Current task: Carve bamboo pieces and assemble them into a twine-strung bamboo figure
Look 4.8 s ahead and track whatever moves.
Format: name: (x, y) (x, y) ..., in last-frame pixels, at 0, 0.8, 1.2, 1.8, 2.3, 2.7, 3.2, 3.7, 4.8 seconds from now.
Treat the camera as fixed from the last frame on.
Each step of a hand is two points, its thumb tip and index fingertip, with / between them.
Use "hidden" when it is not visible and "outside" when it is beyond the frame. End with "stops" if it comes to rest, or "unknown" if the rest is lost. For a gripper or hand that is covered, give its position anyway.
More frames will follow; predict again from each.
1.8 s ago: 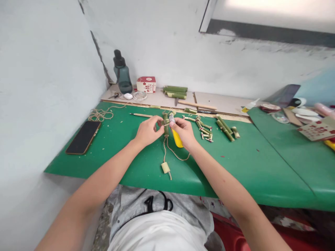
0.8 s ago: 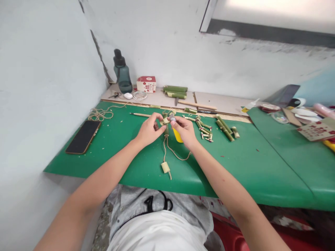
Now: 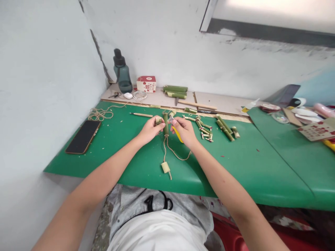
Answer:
yellow utility knife: (177, 132) (175, 137) (175, 139) (182, 122) (184, 125) (192, 130) stops
carved bamboo piece with pale end: (161, 123) (163, 128) (162, 130) (164, 125) (165, 126) (166, 127) (204, 109) (213, 109) (220, 108)
twine threaded through bamboo: (173, 152) (173, 152) (173, 152) (173, 152) (173, 152) (173, 152) (173, 152) (186, 155) (184, 154)
left hand: (166, 124)/(163, 124) (173, 137)/(168, 132) (173, 137)/(166, 134) (169, 126)/(164, 132) (170, 128)/(168, 124) (170, 127)/(166, 124) (172, 136)/(172, 130) (183, 159)/(183, 159) (183, 158)/(185, 153)
right hand: (172, 121)/(169, 126) (166, 129)/(171, 137) (166, 131)/(172, 139) (180, 120)/(178, 125) (176, 123)/(173, 115) (167, 130)/(163, 121) (198, 111)/(201, 107) (210, 108)/(211, 104) (216, 107)/(218, 102)

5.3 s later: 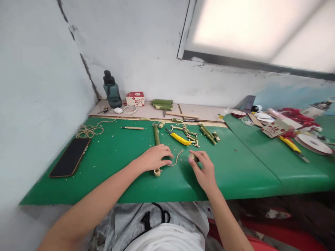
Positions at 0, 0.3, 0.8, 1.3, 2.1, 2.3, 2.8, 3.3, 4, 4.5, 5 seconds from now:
carved bamboo piece with pale end: (194, 158) (187, 160) (185, 159) (188, 157) (187, 158) (187, 158) (184, 141) (173, 136) (156, 129) (155, 133) (151, 131)
short pale bamboo segment: (161, 125) (161, 125) (161, 125) (161, 125) (161, 125) (161, 125) (161, 125) (161, 124) (159, 124) (158, 129) (154, 126)
twine threaded through bamboo: (173, 164) (175, 163) (172, 163) (176, 158) (168, 159) (167, 156) (160, 145) (153, 151) (152, 155) stops
left hand: (172, 163)/(173, 159) (172, 165)/(172, 163) (169, 158)/(173, 158) (175, 163)/(179, 157) (168, 155)/(171, 156) (165, 153)/(170, 155) (165, 145)/(161, 146) (150, 137)/(152, 133) (159, 132)/(158, 131) (158, 134)/(158, 135) (154, 130)/(155, 135)
right hand: (190, 158)/(188, 151) (185, 159)/(180, 154) (184, 159)/(180, 154) (186, 158)/(182, 152) (186, 159)/(183, 153) (186, 159)/(183, 153) (184, 142)/(182, 136) (165, 125)/(165, 120) (159, 133)/(160, 122) (158, 134)/(157, 127) (170, 132)/(171, 128)

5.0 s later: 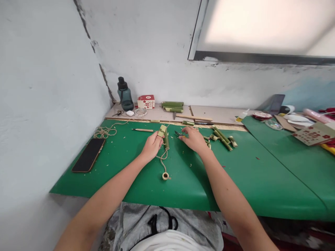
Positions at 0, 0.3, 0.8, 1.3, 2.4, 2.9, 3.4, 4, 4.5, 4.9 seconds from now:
yellow utility knife: (186, 138) (186, 139) (175, 137) (173, 139) (176, 136) (181, 133) (179, 136) (177, 136) (178, 134) (173, 140)
carved bamboo piece with pale end: (160, 135) (161, 134) (158, 133) (159, 134) (164, 137) (164, 135) (166, 137) (165, 138) (162, 137) (159, 134)
short pale bamboo segment: (163, 129) (163, 129) (162, 128) (163, 129) (167, 133) (169, 135) (171, 136) (171, 136) (167, 133) (163, 130)
left hand: (163, 133)/(164, 139) (161, 134)/(163, 138) (157, 135)/(157, 136) (158, 135)/(158, 137) (162, 139)/(163, 143) (164, 136)/(164, 134) (162, 134)/(160, 129) (169, 140)/(161, 128) (168, 140)/(164, 133) (165, 136)/(159, 130)
right hand: (180, 136)/(182, 132) (185, 140)/(186, 138) (170, 135)/(171, 138) (168, 138)/(170, 143) (169, 136)/(169, 130) (172, 132)/(173, 134) (169, 134)/(172, 135) (169, 135)/(169, 135) (170, 134)/(171, 134) (166, 138)/(171, 144)

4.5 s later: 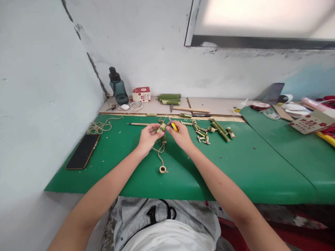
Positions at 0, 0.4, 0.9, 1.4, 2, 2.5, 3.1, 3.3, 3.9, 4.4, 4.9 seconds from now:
yellow utility knife: (174, 127) (170, 133) (169, 132) (171, 127) (167, 132) (167, 133) (180, 122) (168, 130) (166, 133) stops
carved bamboo piece with pale end: (159, 130) (155, 127) (155, 127) (157, 126) (153, 126) (154, 126) (153, 122) (152, 124) stops
short pale bamboo segment: (163, 126) (159, 123) (160, 123) (161, 122) (158, 122) (160, 122) (158, 118) (157, 120) (158, 122) stops
left hand: (165, 133)/(160, 126) (161, 129)/(155, 124) (162, 128)/(155, 124) (161, 125)/(156, 122) (160, 127)/(155, 123) (160, 127)/(155, 122) (158, 125)/(154, 120) (158, 125)/(153, 120) (159, 127)/(155, 122) stops
right hand: (166, 127)/(168, 127) (162, 131)/(168, 137) (163, 130)/(169, 137) (164, 126)/(169, 130) (161, 130)/(165, 136) (161, 130)/(166, 138) (178, 118)/(180, 127) (161, 127)/(167, 135) (160, 131)/(160, 134) stops

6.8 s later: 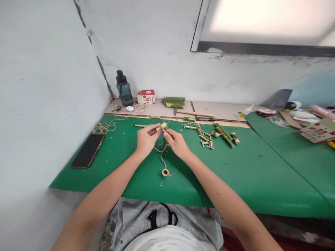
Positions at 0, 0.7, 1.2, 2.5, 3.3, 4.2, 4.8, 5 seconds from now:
yellow utility knife: (170, 136) (192, 125) (178, 130) (189, 123) (172, 135) (180, 129) (177, 133) (177, 133)
left hand: (163, 130)/(161, 124) (161, 129)/(159, 123) (163, 128)/(160, 125) (167, 131)/(165, 128) (165, 129)/(162, 125) (164, 133)/(165, 128) (165, 135)/(165, 131) (166, 136)/(166, 131)
right hand: (165, 133)/(165, 138) (189, 119)/(187, 126) (172, 128)/(172, 131) (182, 122)/(181, 125) (166, 133)/(167, 135) (172, 128)/(174, 131) (170, 132)/(172, 134) (171, 132)/(173, 135)

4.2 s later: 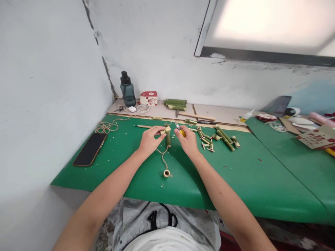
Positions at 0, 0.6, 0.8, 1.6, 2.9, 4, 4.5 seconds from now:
yellow utility knife: (182, 131) (179, 135) (179, 135) (179, 136) (178, 137) (176, 140) (175, 139)
left hand: (166, 134)/(168, 129) (167, 137)/(168, 132) (168, 137)/(168, 132) (167, 137)/(169, 131) (168, 135)/(164, 122) (167, 138)/(166, 125) (167, 137)/(166, 125)
right hand: (175, 130)/(176, 132) (172, 134)/(174, 136) (173, 134)/(175, 137) (172, 135)/(176, 138) (171, 136)/(174, 139) (168, 138)/(171, 142) (167, 137)/(171, 140)

